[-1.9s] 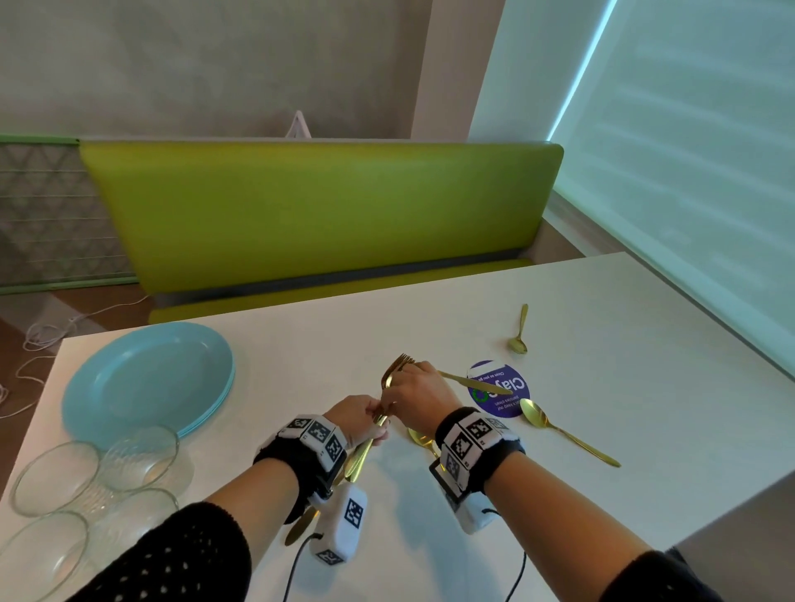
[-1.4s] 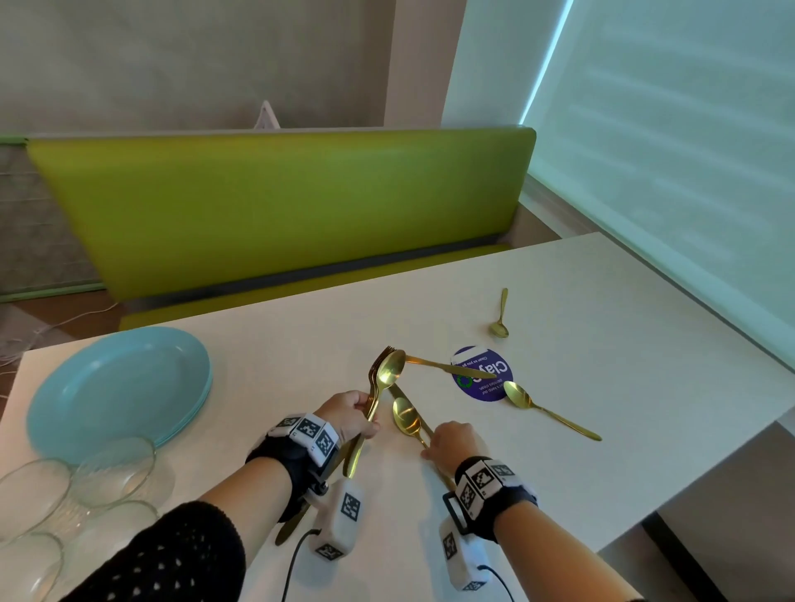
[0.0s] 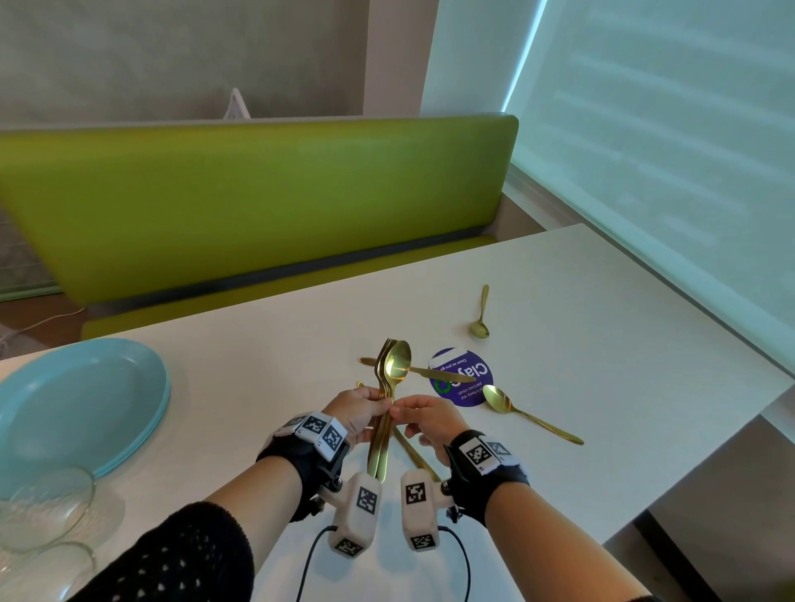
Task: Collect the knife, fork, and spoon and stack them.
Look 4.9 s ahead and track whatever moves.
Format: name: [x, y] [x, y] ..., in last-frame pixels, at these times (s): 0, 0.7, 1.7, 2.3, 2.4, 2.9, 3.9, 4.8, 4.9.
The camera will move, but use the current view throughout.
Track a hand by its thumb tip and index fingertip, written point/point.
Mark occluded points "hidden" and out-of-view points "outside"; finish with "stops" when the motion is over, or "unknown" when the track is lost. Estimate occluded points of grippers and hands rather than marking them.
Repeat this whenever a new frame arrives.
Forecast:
bunch of gold forks and spoons: [384, 410] [413, 405] [416, 380] [417, 367] [416, 367] [400, 363] [362, 362] [349, 368] [346, 379]
gold spoon: [530, 417] [530, 417] [501, 395] [425, 362] [424, 362] hidden hidden hidden hidden
gold spoon: [482, 313] [482, 313] [482, 313] [482, 313] [482, 313] [482, 313] [478, 309] [377, 376] [364, 388]
left hand: [391, 402]/[392, 401] [420, 398]/[422, 398] [421, 380]/[425, 379] [421, 360]/[425, 362] [420, 359]/[424, 361] [404, 353]/[410, 358] [367, 355]/[373, 358] [353, 375]/[359, 366] [355, 386]/[359, 377]
right hand: [388, 408]/[390, 410] [415, 403]/[432, 408] [503, 401]/[506, 404] [422, 365]/[420, 369] [421, 363]/[419, 369] [424, 360]/[417, 361] [478, 318]/[480, 322] [378, 352]/[376, 357] [363, 368]/[364, 368]

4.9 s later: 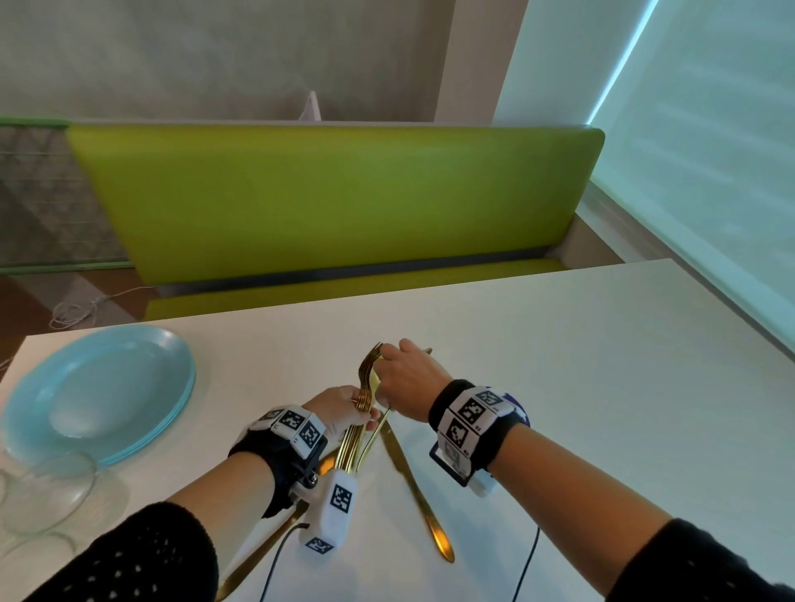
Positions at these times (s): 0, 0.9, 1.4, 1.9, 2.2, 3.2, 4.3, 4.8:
bunch of gold forks and spoons: [360, 410] [251, 543] outside outside outside outside stops
gold spoon: [379, 422] [256, 518] hidden hidden hidden hidden hidden hidden
gold knife: [410, 482] [410, 482] [410, 482] [410, 482] [410, 482] [410, 482] [401, 467] [335, 404]
left hand: [370, 417]/[375, 408] [273, 554]/[274, 544] outside outside outside outside [345, 425]/[345, 414] [335, 432]/[344, 428]
right hand: [381, 400]/[383, 399] [283, 569]/[279, 562] [283, 540]/[303, 526] outside/[250, 588] outside outside [403, 482]/[413, 482] [337, 405]/[341, 422]

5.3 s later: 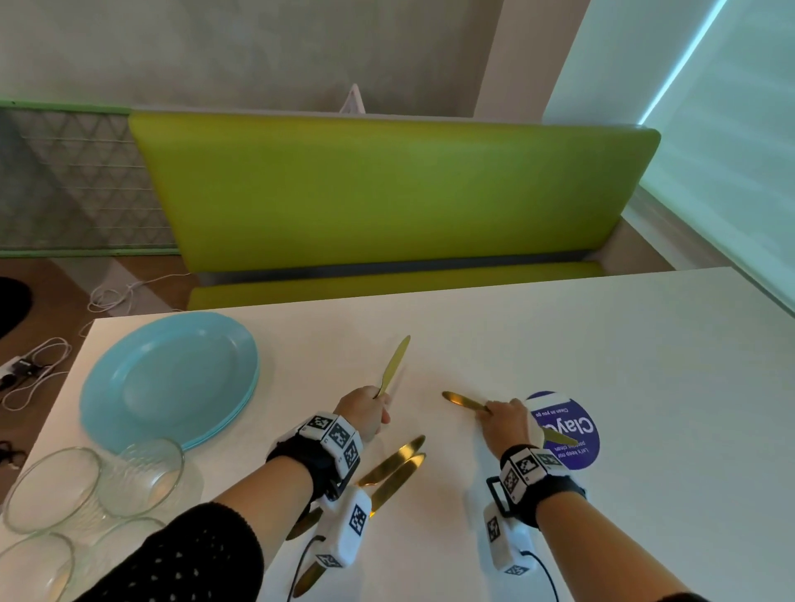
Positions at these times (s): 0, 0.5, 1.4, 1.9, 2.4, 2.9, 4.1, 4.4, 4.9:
gold knife: [381, 391] [400, 397] [401, 407] [395, 415] [329, 429] [275, 477] [281, 502] [270, 472] [259, 473]
gold knife: [507, 417] [508, 441] [457, 431] [397, 415] hidden hidden hidden hidden hidden
gold knife: [375, 500] [375, 500] [375, 500] [375, 500] [365, 514] [384, 529] [318, 477] hidden hidden
left hand: [379, 394]/[391, 403] [399, 398]/[411, 406] [399, 409]/[411, 420] [392, 406]/[407, 423] [324, 429]/[339, 443] [274, 474]/[289, 487] [288, 524]/[303, 525] [266, 487]/[290, 470] [255, 484]/[278, 473]
right hand: [481, 406]/[484, 417] [500, 442]/[503, 446] [457, 436]/[456, 448] [400, 427]/[398, 426] [351, 493]/[376, 506] [357, 542]/[363, 561] [291, 501]/[287, 513] [330, 493]/[333, 517] [333, 486]/[353, 507]

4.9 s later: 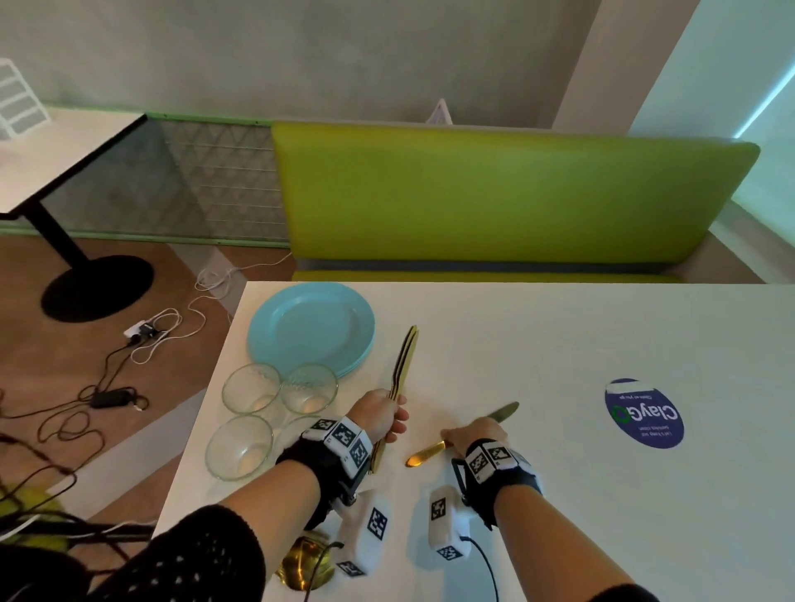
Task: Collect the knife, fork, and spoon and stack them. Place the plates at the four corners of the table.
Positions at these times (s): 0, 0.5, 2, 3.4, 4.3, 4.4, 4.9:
gold knife: [394, 398] [399, 427] outside outside stops
gold knife: [463, 434] [487, 457] hidden hidden hidden hidden hidden
left hand: [389, 408]/[405, 403] [401, 431]/[414, 431] outside [243, 574]/[262, 549] [232, 339]/[234, 317] [234, 346]/[240, 317] [262, 337]/[263, 329]
right hand: [441, 426]/[461, 441] [478, 464]/[478, 479] outside [339, 583]/[345, 588] [361, 339]/[381, 336] [358, 344]/[384, 331] [358, 346]/[378, 331]

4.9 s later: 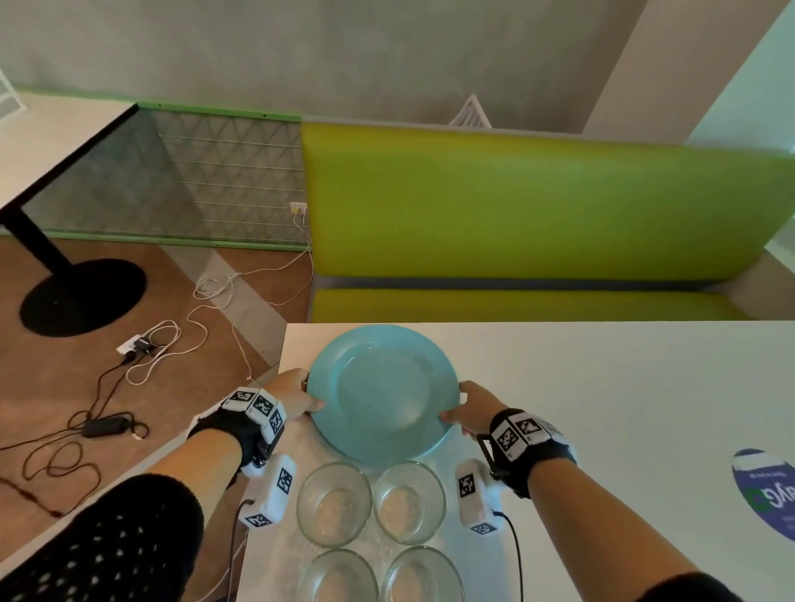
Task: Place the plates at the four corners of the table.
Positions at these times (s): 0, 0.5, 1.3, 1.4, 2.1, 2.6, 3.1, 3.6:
light blue plate (stack): [383, 393] [413, 345] outside outside [584, 572] [561, 536] [583, 557] [632, 597]
left hand: [320, 407]/[317, 391] [331, 348]/[331, 330] outside outside [494, 592]/[473, 550] [464, 549]/[458, 509] [480, 546]/[480, 511] [514, 560]/[525, 531]
right hand: [439, 416]/[453, 390] [492, 391]/[501, 353] outside outside outside outside outside outside

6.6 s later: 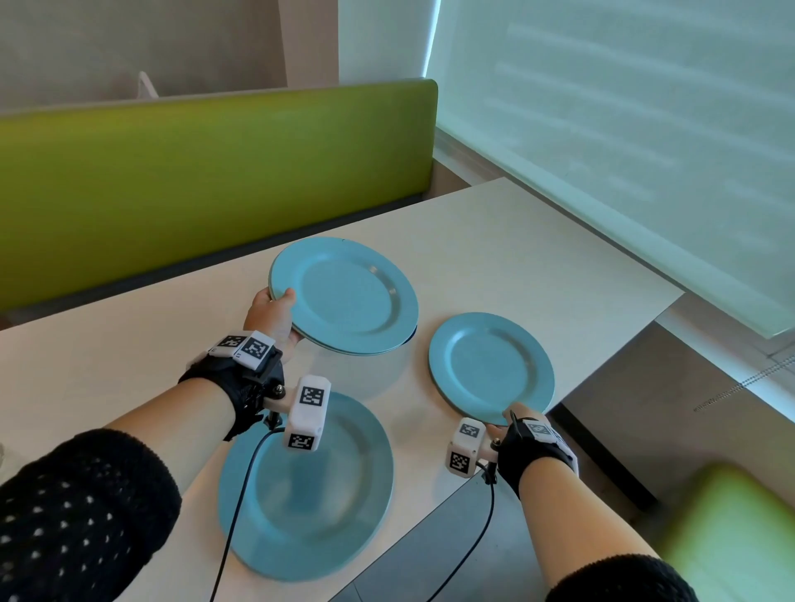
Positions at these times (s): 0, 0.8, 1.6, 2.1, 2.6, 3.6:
light blue plate: hidden hidden [250, 310] [229, 310] [227, 308] [231, 297]
light blue plate (stack): [344, 294] [301, 299] [33, 290] [41, 289] [68, 283] [383, 254]
left hand: [291, 292]/[291, 287] [235, 296]/[236, 298] outside outside outside [224, 262]/[225, 269]
right hand: [490, 423]/[498, 419] [365, 320]/[364, 319] [291, 334]/[295, 328] [265, 333]/[269, 335] [259, 332]/[269, 332] [399, 256]/[406, 283]

